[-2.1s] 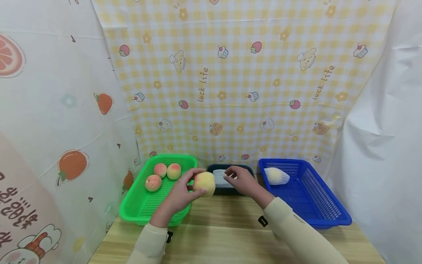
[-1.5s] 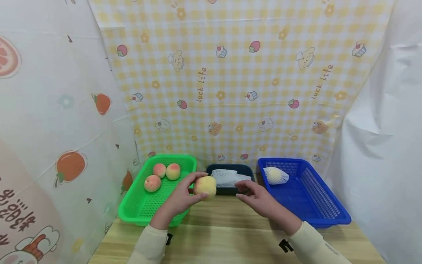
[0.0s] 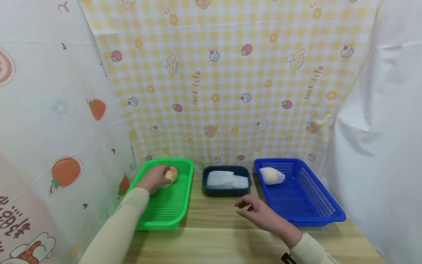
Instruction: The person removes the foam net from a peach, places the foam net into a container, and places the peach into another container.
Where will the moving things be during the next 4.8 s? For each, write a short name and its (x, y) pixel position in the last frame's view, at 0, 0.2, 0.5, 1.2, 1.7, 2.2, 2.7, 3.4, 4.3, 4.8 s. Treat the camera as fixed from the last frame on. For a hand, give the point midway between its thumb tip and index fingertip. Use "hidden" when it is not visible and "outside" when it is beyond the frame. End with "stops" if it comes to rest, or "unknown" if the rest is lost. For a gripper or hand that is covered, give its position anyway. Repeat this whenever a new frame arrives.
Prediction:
left hand: (167, 175) (167, 176) (167, 181) (168, 185) (181, 173) (213, 198) (231, 200) (268, 204) (280, 205) (281, 205)
right hand: (234, 209) (235, 210) (236, 211) (236, 215) (241, 211) (246, 209) (255, 203) (277, 194) (283, 192) (279, 179)

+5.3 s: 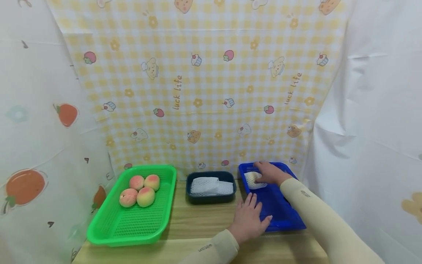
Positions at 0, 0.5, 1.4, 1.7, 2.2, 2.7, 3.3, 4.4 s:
pale yellow peach: (254, 180) (253, 179) (253, 174) (252, 171) (248, 179) (242, 184) (219, 197) (208, 215)
white foam net: (255, 180) (252, 180) (251, 174) (251, 171) (248, 179) (243, 184) (220, 197) (207, 215)
left hand: (265, 211) (266, 212) (266, 212) (266, 212) (266, 211) (236, 214) (194, 194) (188, 194)
right hand: (253, 175) (249, 181) (249, 176) (248, 172) (243, 178) (238, 185) (215, 198) (204, 217)

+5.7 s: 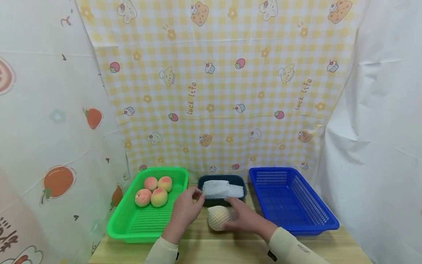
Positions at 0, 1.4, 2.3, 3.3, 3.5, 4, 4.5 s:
pale yellow peach: (218, 218) (216, 210) (218, 210) (225, 201) (224, 202) (223, 200) (219, 201)
white foam net: (220, 218) (218, 209) (219, 209) (225, 202) stops
left hand: (201, 197) (200, 198) (200, 198) (214, 203) (214, 204) (217, 204) (217, 205)
right hand: (221, 213) (217, 208) (218, 207) (224, 200) (223, 200) (222, 200) (218, 200)

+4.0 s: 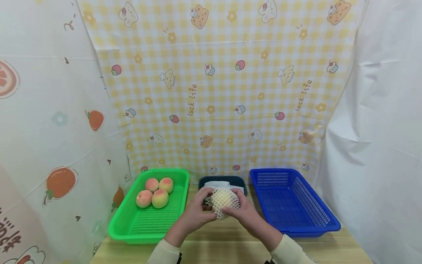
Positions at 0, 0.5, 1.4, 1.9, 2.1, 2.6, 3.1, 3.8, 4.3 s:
pale yellow peach: (223, 201) (219, 202) (215, 204) (214, 206) (213, 205) (208, 202) (206, 201) (204, 203) (203, 203)
white foam net: (223, 202) (221, 202) (224, 203) (228, 207) (229, 209) (225, 191) (225, 169) (222, 188) (222, 188)
left hand: (217, 205) (217, 206) (215, 204) (216, 206) (215, 205) (210, 201) (208, 201) (206, 202) (204, 201)
right hand: (222, 200) (218, 201) (223, 203) (222, 208) (224, 213) (235, 192) (232, 171) (226, 190) (225, 193)

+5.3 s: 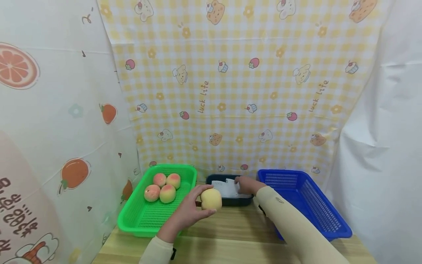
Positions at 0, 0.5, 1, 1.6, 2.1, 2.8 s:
pale yellow peach: (211, 199) (211, 199) (214, 200) (214, 203) (209, 204) (177, 196)
left hand: (213, 199) (214, 198) (215, 199) (217, 202) (209, 205) (180, 198)
right hand: (234, 190) (235, 183) (233, 191) (240, 203) (238, 206) (237, 210)

